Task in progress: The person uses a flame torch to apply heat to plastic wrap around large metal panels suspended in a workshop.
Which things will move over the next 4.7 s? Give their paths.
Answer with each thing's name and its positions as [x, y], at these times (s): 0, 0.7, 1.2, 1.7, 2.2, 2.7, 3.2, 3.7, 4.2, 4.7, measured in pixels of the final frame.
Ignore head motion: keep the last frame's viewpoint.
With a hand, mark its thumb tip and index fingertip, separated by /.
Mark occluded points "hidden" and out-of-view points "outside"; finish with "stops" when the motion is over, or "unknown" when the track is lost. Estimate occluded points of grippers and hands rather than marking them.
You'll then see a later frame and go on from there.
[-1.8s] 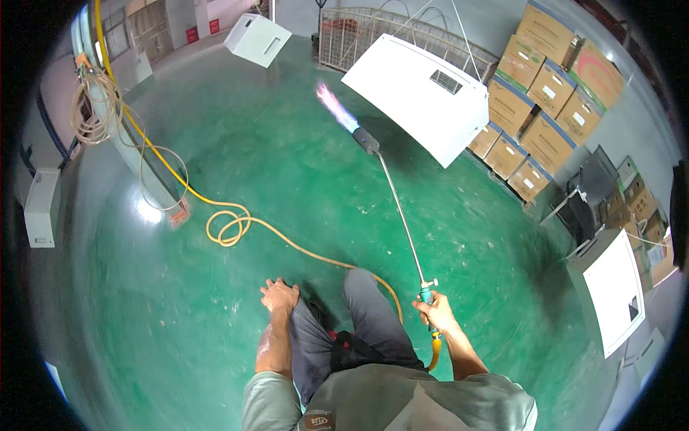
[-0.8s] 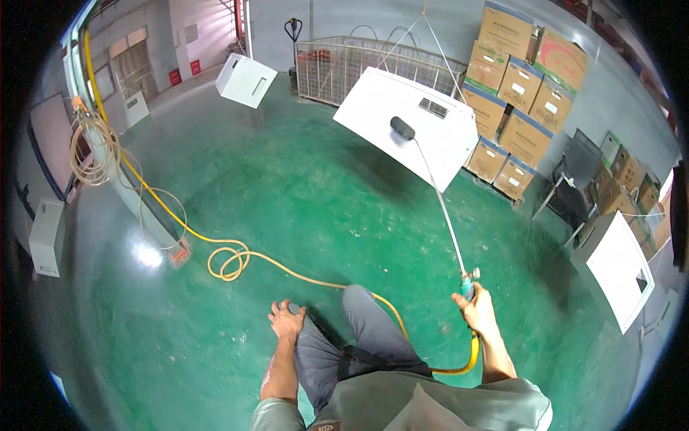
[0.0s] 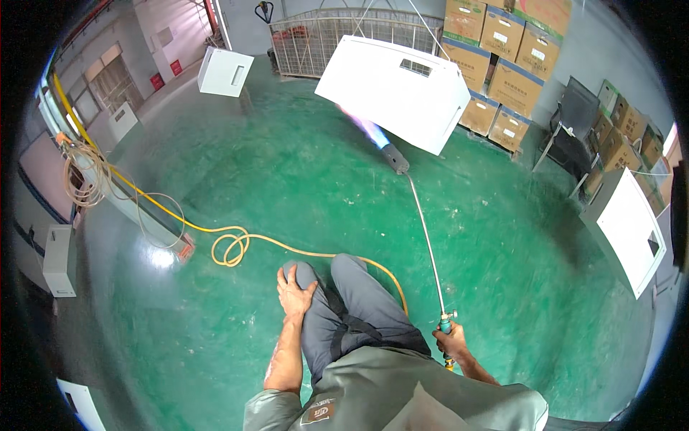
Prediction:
long gas flame torch: [428, 246] [447, 247] [414, 242] [380, 228] [399, 233] [407, 238] [405, 229] [388, 216] [363, 189] [322, 123]
left hand: [315, 285]/[294, 267] [326, 289]/[302, 271] [317, 279]/[303, 270] [362, 328]/[388, 310] [413, 372]/[416, 364] [422, 390]/[510, 323] [544, 286]/[566, 238] [452, 326]/[462, 288] [338, 284]/[321, 267] [329, 277]/[315, 264]
right hand: [433, 333]/[439, 330] [438, 314]/[442, 312] [421, 317]/[426, 315] [405, 303]/[408, 299] [420, 308]/[424, 304] [427, 308]/[429, 305] [427, 300]/[430, 297] [417, 292]/[419, 289] [388, 251]/[392, 246] [344, 172]/[349, 170]

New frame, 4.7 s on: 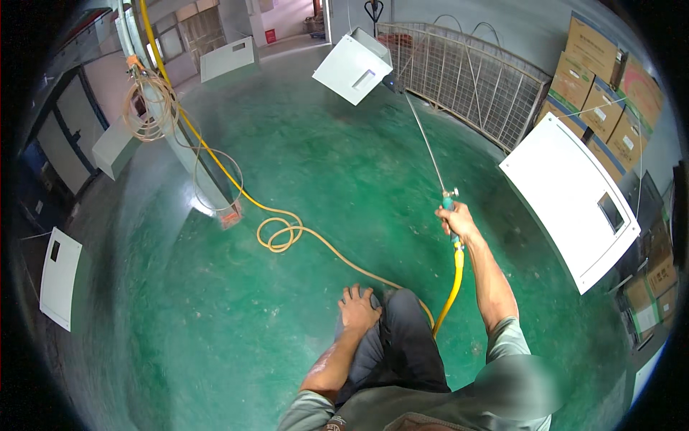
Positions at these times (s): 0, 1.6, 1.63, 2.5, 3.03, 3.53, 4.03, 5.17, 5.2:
long gas flame torch: [431, 153] [421, 157] [422, 157] [436, 167] [436, 157] [430, 193] [427, 197] [420, 210] [421, 214]
left hand: [379, 309]/[370, 290] [370, 299]/[362, 283] [370, 298]/[361, 283] [366, 298]/[357, 281] [364, 297]/[356, 283] [357, 295]/[350, 279] [356, 290]/[348, 276] [271, 386]/[289, 388] [288, 384]/[294, 382]
right hand: [436, 212]/[441, 212] [426, 216]/[430, 215] [426, 216]/[431, 215] [432, 218]/[436, 217] [428, 200]/[431, 199] [431, 245]/[434, 245] [436, 266]/[440, 263] [426, 288]/[432, 283] [425, 290]/[430, 285]

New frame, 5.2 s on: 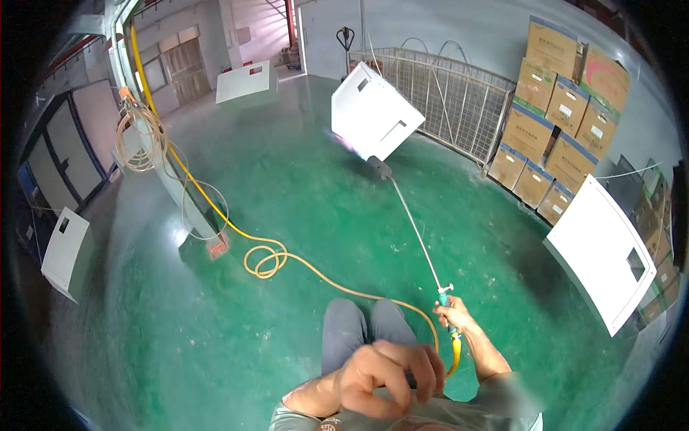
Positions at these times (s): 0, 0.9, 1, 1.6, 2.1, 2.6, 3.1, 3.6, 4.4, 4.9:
long gas flame torch: [422, 242] [393, 238] [390, 235] [400, 230] [392, 251] [436, 223] [499, 199] [477, 176] [450, 129] [430, 155]
left hand: [393, 414]/[397, 411] [364, 328]/[359, 322] [363, 327]/[359, 322] [363, 327]/[359, 324] [363, 327]/[359, 324] [361, 321]/[356, 311] stops
right hand: [434, 310]/[438, 305] [401, 292]/[399, 290] [398, 290]/[397, 288] [401, 280]/[400, 278] [404, 305]/[407, 305] [469, 307]/[480, 289] [531, 297]/[546, 276] [541, 263]/[552, 242] [513, 173]/[516, 161] [496, 193]/[498, 187]

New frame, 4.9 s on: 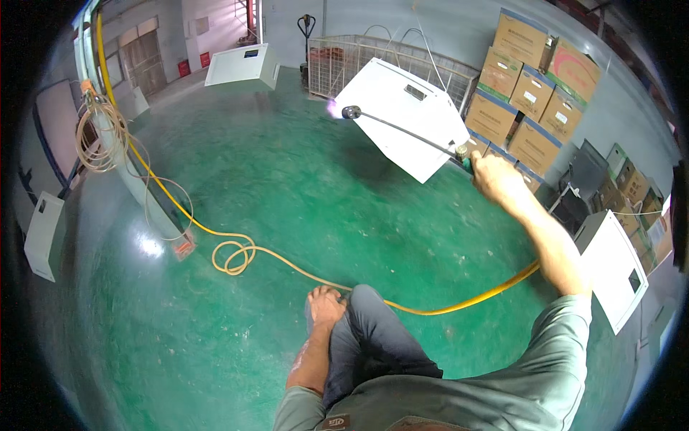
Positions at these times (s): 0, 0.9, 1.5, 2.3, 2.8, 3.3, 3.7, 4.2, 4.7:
long gas flame torch: [415, 136] [407, 221] [446, 276] [545, 294] [552, 289] [558, 285] [565, 285] [553, 301] [558, 305]
right hand: [480, 171]/[481, 166] [416, 275]/[414, 272] [456, 330]/[457, 328] [511, 299]/[510, 305] [522, 288]/[521, 291] [540, 283]/[536, 291] [543, 284]/[541, 289] [531, 299]/[528, 304] [518, 324]/[515, 329]

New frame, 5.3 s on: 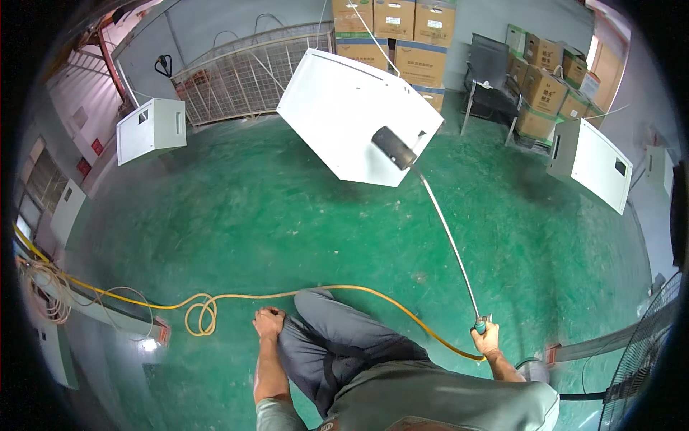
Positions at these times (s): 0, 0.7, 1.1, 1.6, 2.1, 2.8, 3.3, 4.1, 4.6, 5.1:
long gas flame torch: [452, 244] [476, 242] [367, 247] [298, 203] [245, 160] [238, 165] [253, 169] [265, 172] [280, 162] [280, 157]
right hand: [472, 331]/[477, 332] [475, 339]/[477, 338] [430, 329]/[430, 320] [347, 262]/[348, 256] [277, 202]/[283, 201] [269, 206]/[273, 204] [282, 210]/[285, 207] [297, 214]/[298, 210] [305, 204]/[307, 201] [302, 192]/[305, 191]

